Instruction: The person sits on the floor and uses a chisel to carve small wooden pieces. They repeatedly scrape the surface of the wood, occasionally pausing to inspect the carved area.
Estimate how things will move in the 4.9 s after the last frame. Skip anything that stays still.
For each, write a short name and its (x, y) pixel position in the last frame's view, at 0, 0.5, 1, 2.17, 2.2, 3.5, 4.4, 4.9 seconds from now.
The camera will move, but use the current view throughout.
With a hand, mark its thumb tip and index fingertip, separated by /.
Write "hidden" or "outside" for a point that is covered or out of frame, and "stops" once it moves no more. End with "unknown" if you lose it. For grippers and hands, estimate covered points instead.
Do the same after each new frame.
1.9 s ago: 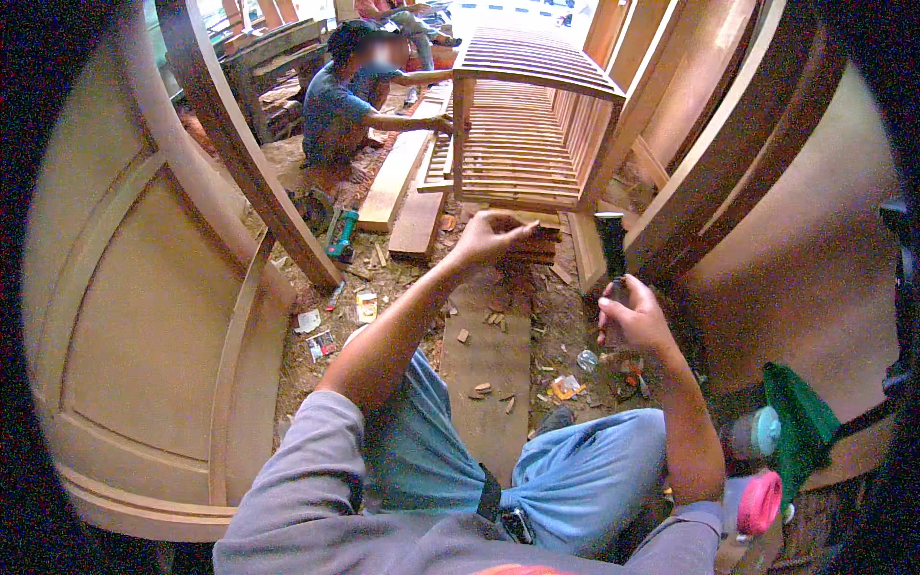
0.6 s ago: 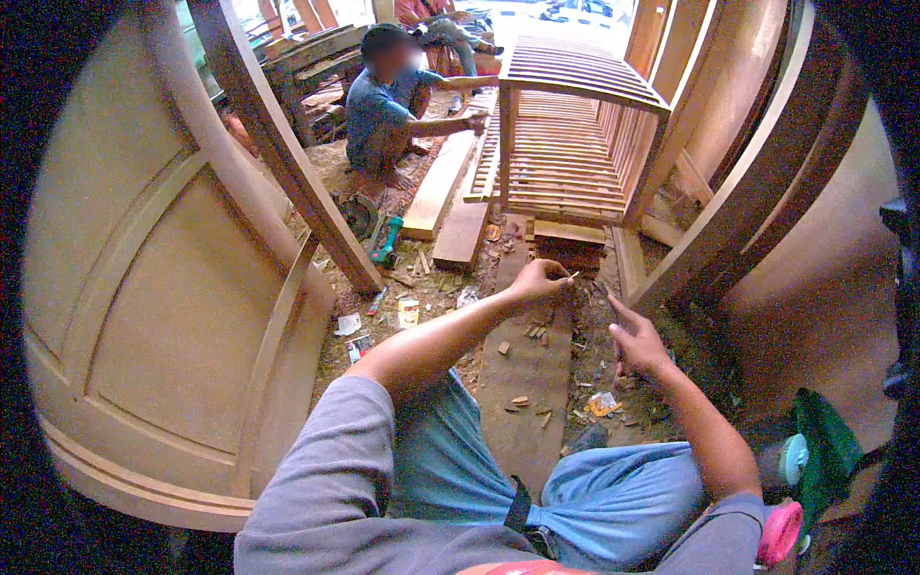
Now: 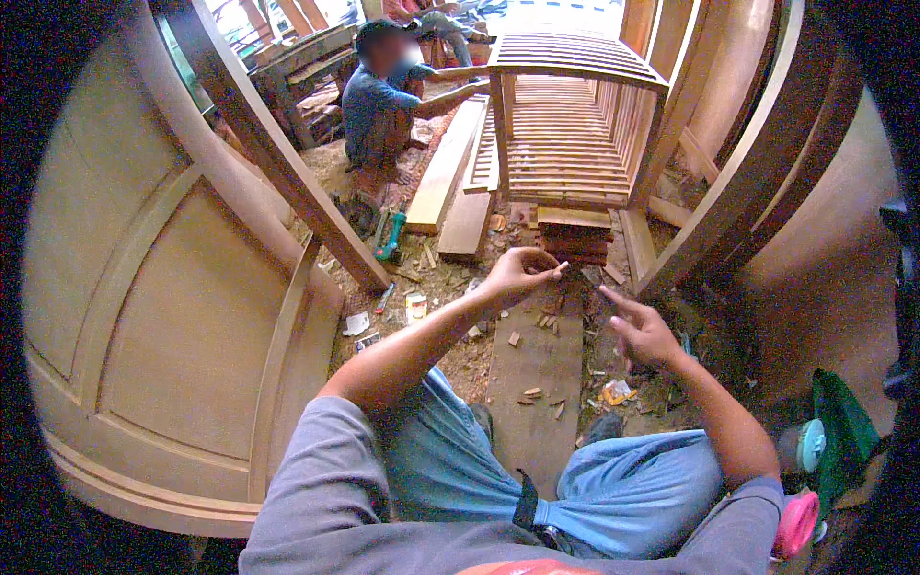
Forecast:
wide steel chisel: (611, 305) (605, 306) (600, 308) (600, 312) (601, 316) (641, 284) (597, 303) (650, 298)
small wooden peg: (562, 266) (571, 281) (562, 275) (563, 275) (563, 275) (577, 287) (571, 253) (562, 256)
left hand: (562, 274)/(555, 270) (568, 285)/(561, 280) (563, 287)/(561, 275) (560, 283)/(559, 275) (560, 281)/(558, 273) (574, 290)/(572, 280) (569, 259)/(566, 255) (558, 264)/(556, 254)
right hand: (614, 319)/(604, 282) (610, 323)/(599, 287) (606, 327)/(594, 292) (601, 323)/(589, 289) (601, 324)/(589, 291) (636, 281)/(634, 262) (601, 311)/(591, 286) (651, 294)/(647, 268)

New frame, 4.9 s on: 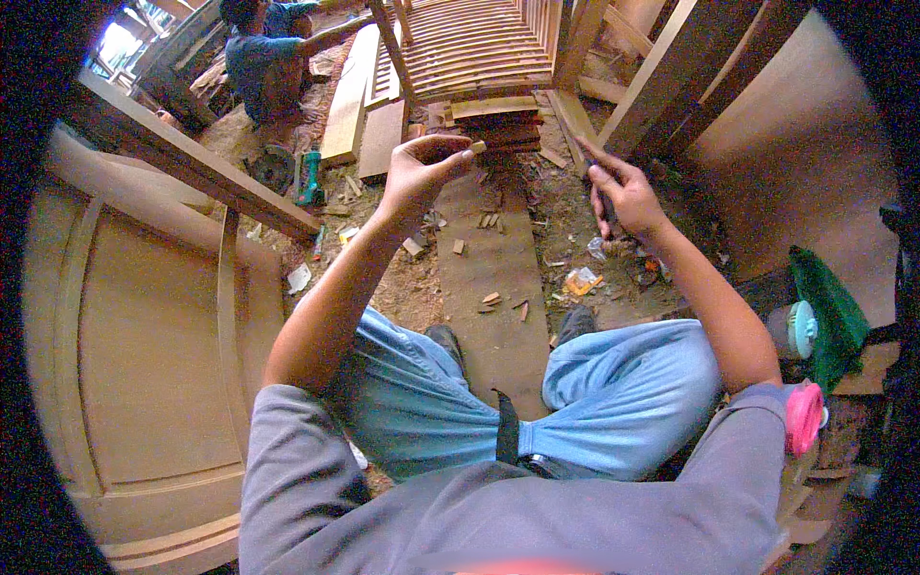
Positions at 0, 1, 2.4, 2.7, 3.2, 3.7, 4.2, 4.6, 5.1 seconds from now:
wide steel chisel: (595, 177) (598, 170) (659, 144) (566, 184) (541, 191) (546, 173) (565, 160) (548, 135) (560, 134)
small wooden peg: (477, 147) (486, 149) (515, 181) (481, 141) (486, 142) (498, 123) (527, 118) stops
left hand: (474, 156)/(470, 146) (484, 160)/(486, 162) (509, 187)/(502, 192) (478, 146)/(482, 157) (482, 152)/(480, 149) (495, 132)/(483, 129) (528, 114)/(513, 121) (532, 112)/(525, 108) (537, 121)/(530, 119)
right hand: (595, 172)/(585, 143) (591, 155)/(582, 131) (658, 128)/(650, 108) (570, 188)/(553, 158) (543, 197)/(526, 173) (559, 170)/(553, 146) (550, 182)/(553, 137) (540, 154)/(541, 129) (564, 113)/(566, 96)

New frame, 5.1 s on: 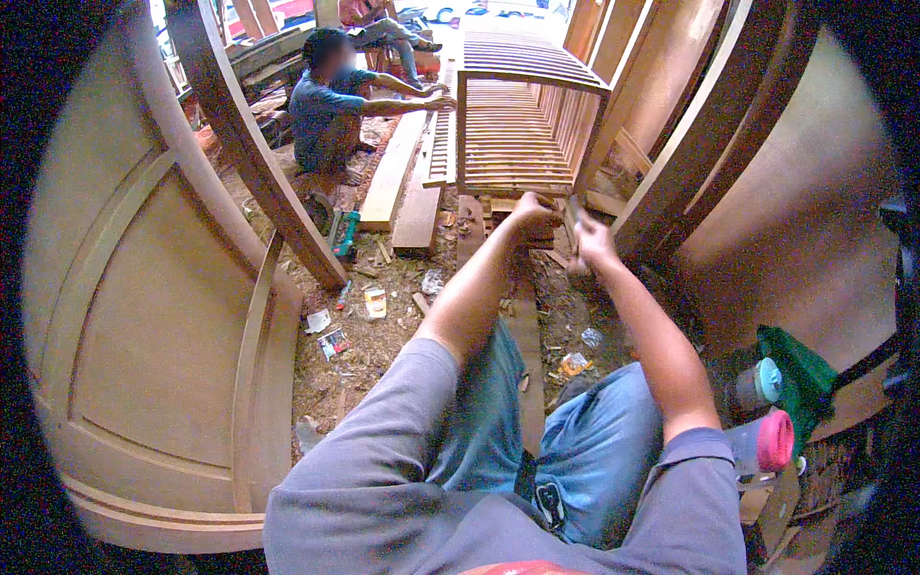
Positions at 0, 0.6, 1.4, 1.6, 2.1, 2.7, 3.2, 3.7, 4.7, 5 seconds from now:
wide steel chisel: (576, 233) (564, 246) (538, 254) (532, 256) (528, 261) (525, 266) (523, 265) (526, 266) (529, 252) (529, 257)
small wooden peg: (559, 216) (488, 196) (512, 209) (518, 212) (507, 229) (503, 230) (503, 230) (504, 226) (500, 208) (505, 214)
left hand: (564, 220)/(558, 218) (491, 199)/(482, 194) (518, 207)/(511, 206) (518, 215)/(512, 212) (507, 232)/(502, 226) (503, 235)/(500, 227) (505, 234)/(500, 229) (505, 231)/(502, 227) (505, 215)/(498, 212) (509, 225)/(504, 221)
right hand: (582, 217)/(584, 204) (558, 240)/(565, 217) (536, 254)/(534, 230) (529, 259)/(526, 237) (527, 263)/(522, 245) (525, 265)/(518, 242) (522, 267)/(516, 247) (523, 265)/(518, 246) (529, 260)/(524, 232) (532, 252)/(529, 227)

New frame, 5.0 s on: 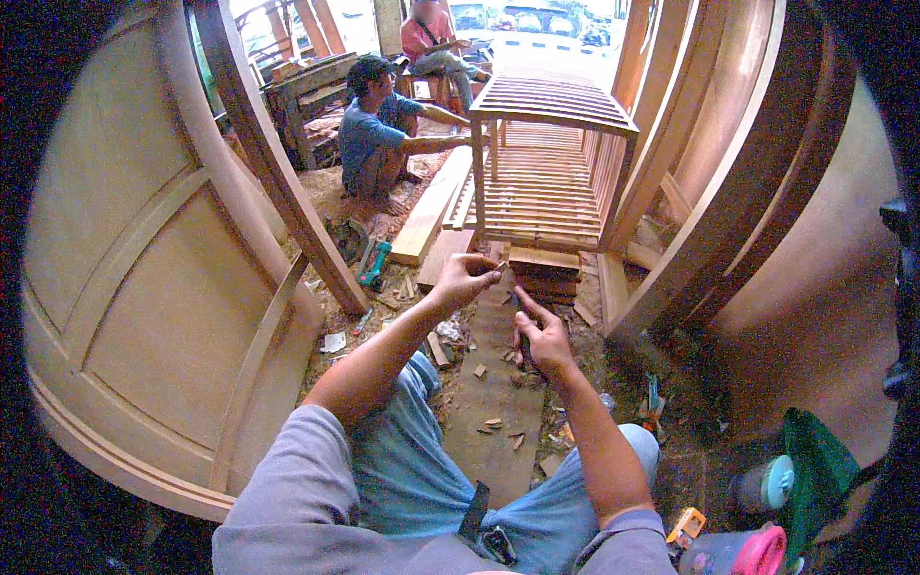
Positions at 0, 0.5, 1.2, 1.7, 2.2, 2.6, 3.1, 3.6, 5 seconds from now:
wide steel chisel: (520, 316) (521, 320) (550, 313) (517, 317) (524, 314) (592, 305) (518, 315) (543, 302) (600, 309)
small wooden peg: (500, 267) (499, 270) (524, 282) (498, 264) (517, 267) (530, 280) (500, 267) (499, 252) (521, 290)
left hand: (502, 280)/(500, 275) (500, 276)/(496, 270) (520, 284)/(517, 277) (495, 274)/(493, 268) (517, 273)/(511, 271) (526, 287)/(521, 280) (499, 271)/(495, 268) (500, 262)/(500, 256) (516, 300)/(514, 296)
right hand: (523, 312)/(526, 284) (518, 318)/(518, 291) (553, 301)/(551, 296) (516, 316)/(512, 289) (523, 307)/(527, 288) (595, 286)/(590, 283) (518, 319)/(514, 295) (537, 303)/(540, 276) (606, 293)/(607, 285)

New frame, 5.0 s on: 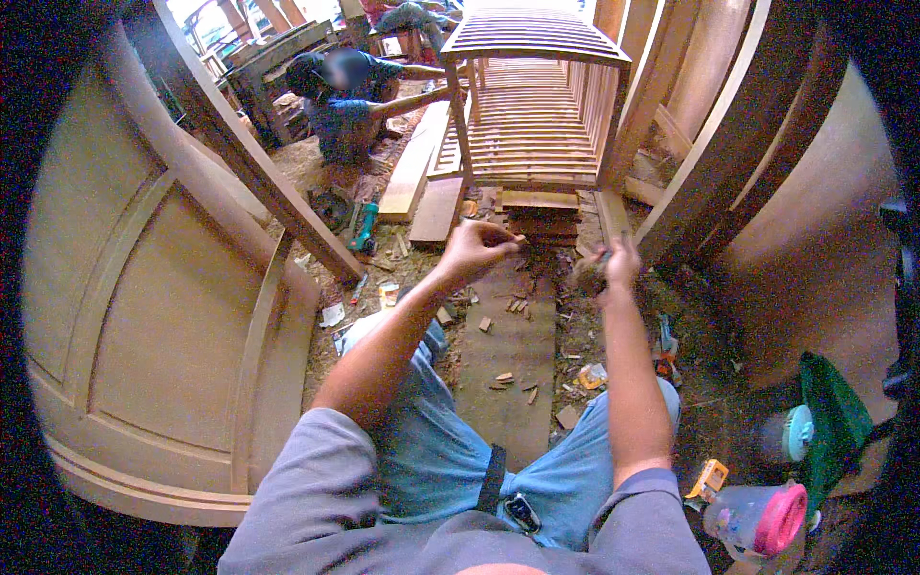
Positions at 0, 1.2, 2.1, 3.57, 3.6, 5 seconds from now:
wide steel chisel: (607, 252) (628, 255) (511, 218) (517, 205) (517, 206) (601, 257)
small wooden peg: (519, 239) (528, 255) hidden hidden hidden (514, 209)
left hand: (515, 250)/(512, 245) (525, 254)/(516, 248) (493, 231)/(485, 230) (493, 220)/(490, 221) (493, 220)/(489, 221) (515, 217)/(513, 214)
right hand: (611, 234)/(612, 225) (605, 237)/(601, 233) (518, 239)/(535, 197) unknown

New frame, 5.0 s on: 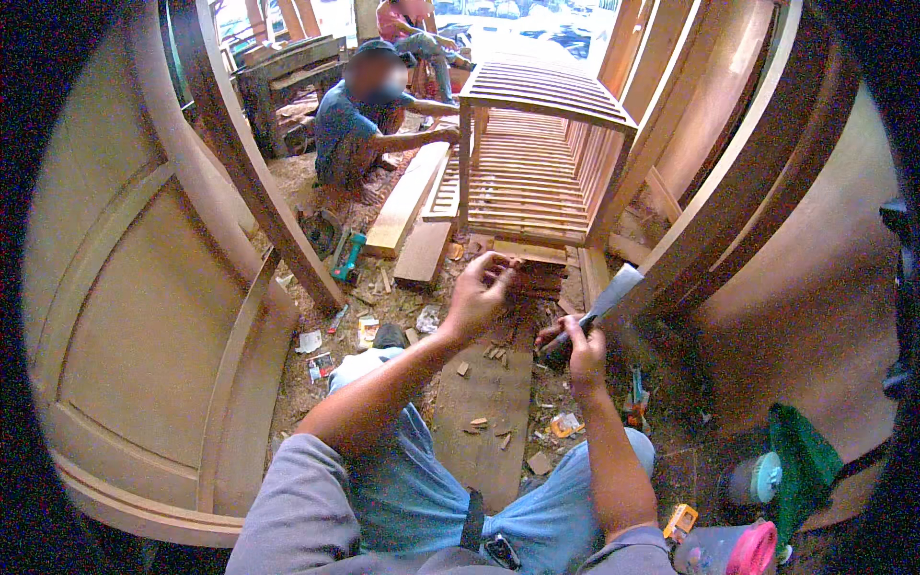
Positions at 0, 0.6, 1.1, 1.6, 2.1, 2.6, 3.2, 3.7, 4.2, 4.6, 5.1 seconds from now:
wide steel chisel: (589, 316) (547, 337) (522, 339) (525, 338) (584, 336) (517, 340) (523, 335) (516, 346) (554, 348) (548, 333) (525, 342)
small wooden peg: (513, 264) (519, 278) (516, 282) (518, 285) (522, 291) (508, 290) (508, 280) (508, 290) (520, 311) (508, 285) (510, 287)
left hand: (514, 273)/(512, 268) (518, 280)/(508, 276) (514, 287)/(512, 281) (516, 289)/(512, 288) (521, 298)/(519, 293) (509, 290)/(500, 291) (506, 281)/(501, 280) (509, 292)/(497, 288) (521, 305)/(510, 301) (512, 286)/(503, 281) (510, 289)/(503, 283)
right hand: (569, 319)/(562, 321) (527, 345)/(539, 327) (514, 351)/(525, 310) (524, 344)/(525, 311) (591, 317)/(584, 315) (517, 350)/(515, 324) (525, 339)/(525, 317) (515, 345)/(511, 325) (569, 315)/(557, 318) (550, 326)/(548, 315) (521, 343)/(523, 315)

